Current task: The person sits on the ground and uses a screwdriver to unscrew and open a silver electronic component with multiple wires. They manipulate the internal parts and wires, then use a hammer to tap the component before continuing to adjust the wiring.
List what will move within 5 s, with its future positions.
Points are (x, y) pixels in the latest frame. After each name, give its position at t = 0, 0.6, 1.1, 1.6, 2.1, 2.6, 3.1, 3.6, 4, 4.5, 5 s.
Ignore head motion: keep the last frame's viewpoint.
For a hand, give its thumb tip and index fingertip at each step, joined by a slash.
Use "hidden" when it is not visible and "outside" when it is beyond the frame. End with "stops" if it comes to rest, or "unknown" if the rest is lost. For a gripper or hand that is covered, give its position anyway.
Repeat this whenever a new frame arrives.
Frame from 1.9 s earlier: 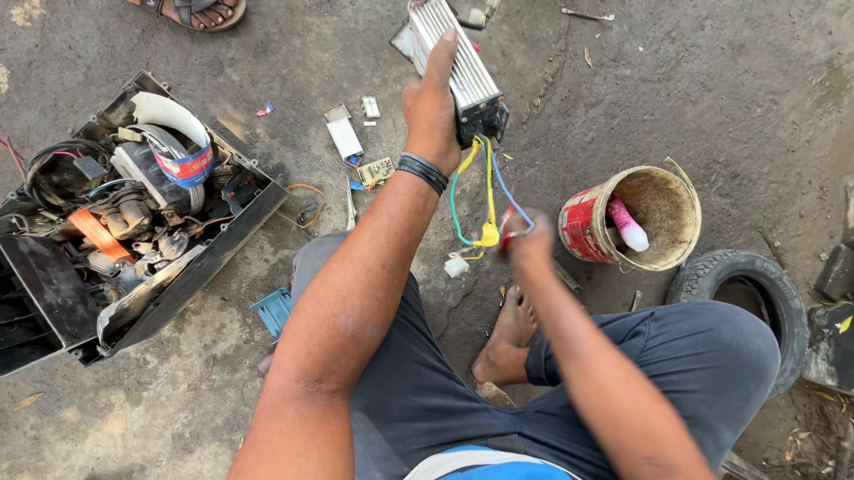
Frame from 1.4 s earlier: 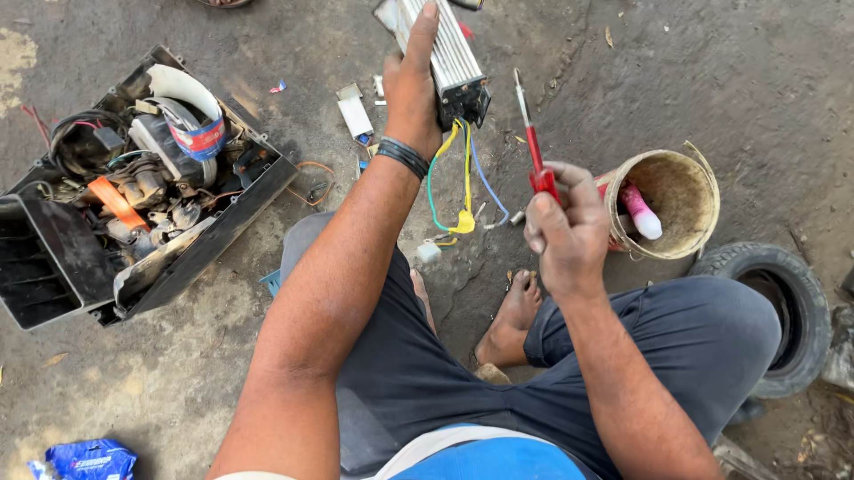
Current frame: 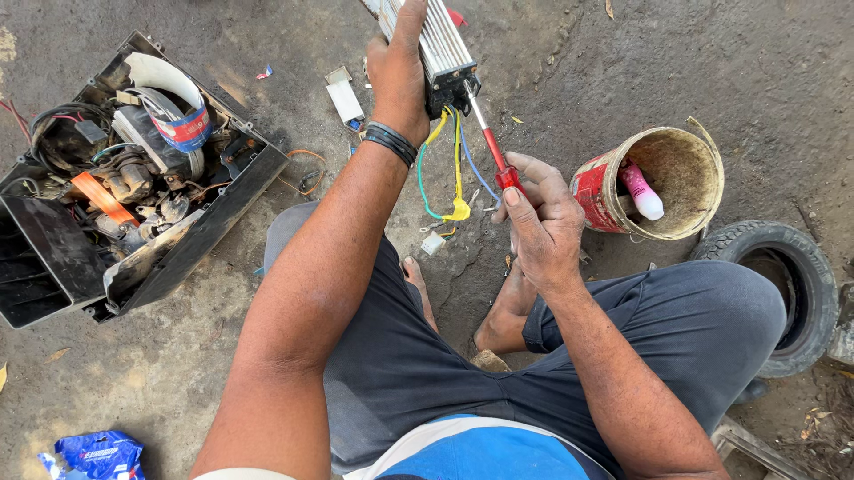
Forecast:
red-handled screwdriver: (504, 171) (498, 169) (496, 175) (814, 116) (523, 175) (524, 179) (498, 190) (498, 189) (502, 189) (517, 167) (506, 190)
left hand: (415, 8)/(419, 25) (431, 10)/(429, 21) (424, 10)/(422, 21) (419, 8)/(429, 10) (425, 6)/(434, 10) (428, 1)/outside (425, 6)/(444, 15) (432, 11)/(438, 23) (438, 20)/(421, 33) (461, 18)/(412, 9) (440, 18)/(426, 11)
right hand: (509, 191)/(513, 158) (502, 193)/(506, 160) (496, 199)/(504, 165) (752, 162)/(748, 128) (521, 196)/(522, 163) (513, 199)/(520, 158) (489, 212)/(500, 157) (487, 210)/(498, 159) (488, 208)/(501, 155) (502, 200)/(516, 155) (518, 187)/(500, 156)

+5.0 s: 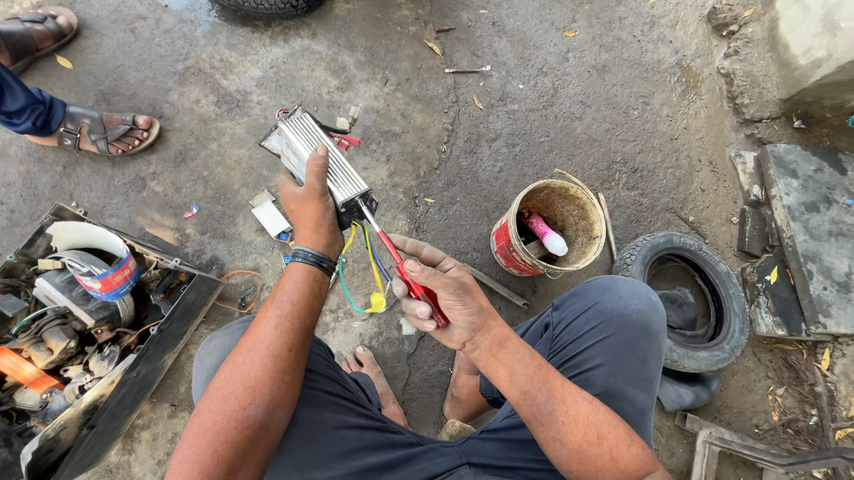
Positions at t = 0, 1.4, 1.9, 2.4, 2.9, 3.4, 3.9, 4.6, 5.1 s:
silver finned electronic controller with wires: (327, 165) (325, 164) (320, 161) (316, 163) (325, 167) (322, 165) (297, 165) (303, 170) (303, 171)
red-handled screwdriver: (403, 267) (414, 262) (414, 261) (413, 265) (417, 269) (415, 261) (417, 233) (409, 234) (407, 231)
left hand: (317, 150)/(310, 145) (330, 153)/(300, 153) (325, 153)/(297, 155) (326, 155)/(296, 157) (330, 154)/(291, 154) (330, 152)/(284, 152) (304, 150)/(268, 159) (299, 148)/(283, 162) (296, 150)/(284, 168)
right hand: (410, 262)/(391, 241) (414, 267)/(407, 246) (419, 266)/(404, 246) (422, 267)/(404, 255) (415, 272)/(399, 251) (403, 278)/(399, 241) (463, 246)/(436, 230) (433, 254)/(438, 242) (433, 256)/(440, 240)

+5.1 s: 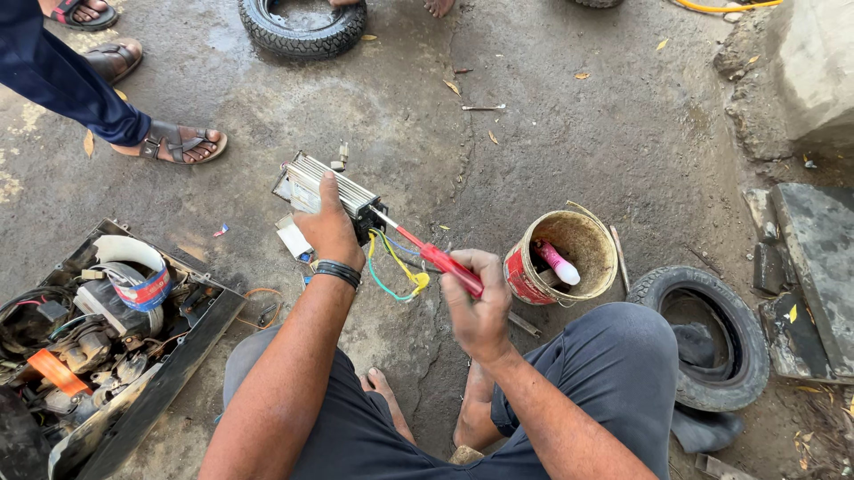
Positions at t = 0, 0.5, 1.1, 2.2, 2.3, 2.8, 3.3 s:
silver finned electronic controller with wires: (332, 195) (331, 194) (337, 193) (397, 204) (391, 203) (282, 184) (310, 182)
red-handled screwdriver: (428, 251) (432, 249) (432, 250) (441, 317) (443, 317) (469, 307) hidden
left hand: (328, 175)/(314, 191) (326, 176)/(317, 185) (331, 174)/(320, 192) (417, 205)/(359, 187) (408, 198)/(349, 185) (278, 168)/(259, 173) (297, 165)/(302, 167)
right hand: (452, 275)/(459, 260) (457, 272)/(463, 258) (466, 270)/(470, 255) (437, 258)/(435, 261) (434, 258)/(435, 259) (456, 236)/(457, 231) (523, 303)/(537, 293)

